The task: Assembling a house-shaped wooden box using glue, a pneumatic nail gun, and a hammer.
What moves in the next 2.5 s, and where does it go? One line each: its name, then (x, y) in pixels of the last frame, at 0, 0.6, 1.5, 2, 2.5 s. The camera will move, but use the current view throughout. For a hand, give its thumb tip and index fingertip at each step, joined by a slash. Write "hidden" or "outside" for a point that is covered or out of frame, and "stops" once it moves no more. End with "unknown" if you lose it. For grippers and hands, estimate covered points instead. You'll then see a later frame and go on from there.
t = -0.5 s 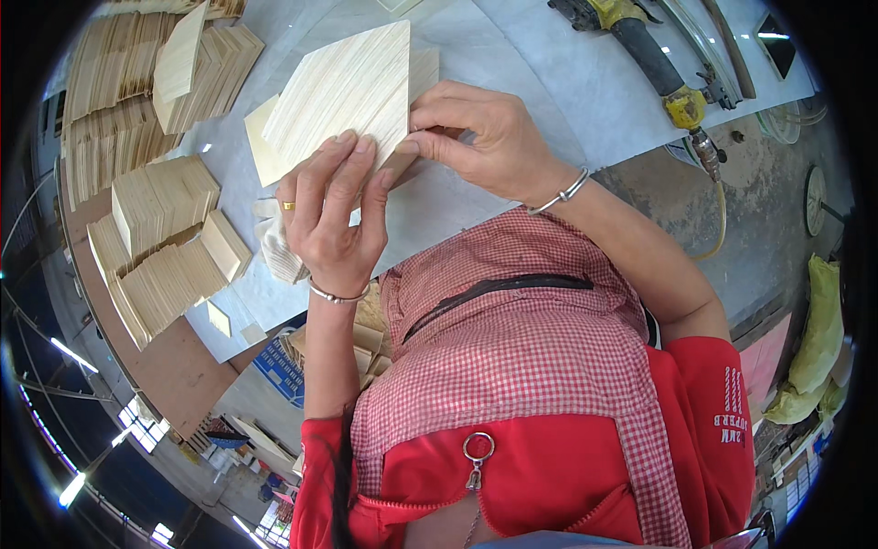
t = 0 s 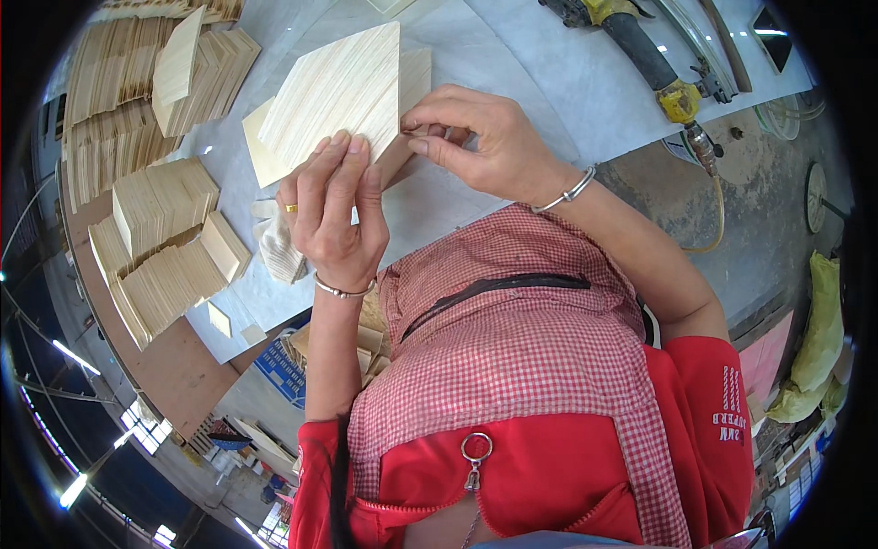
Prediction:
house-shaped wooden box: (343, 99) (340, 101) (332, 107) (330, 125) (327, 124)
yellow pneumatic nail gun: (626, 34) (620, 10) (483, 103) (432, 157) (393, 166)
left hand: (371, 166)/(365, 143) (377, 154)/(366, 134) (388, 153)/(373, 132) (326, 169)/(319, 152) (328, 168)/(320, 148)
right hand: (417, 146)/(409, 127) (640, 53)/(656, 3) (476, 224)/(523, 179) (426, 281)/(484, 211) (399, 288)/(449, 216)

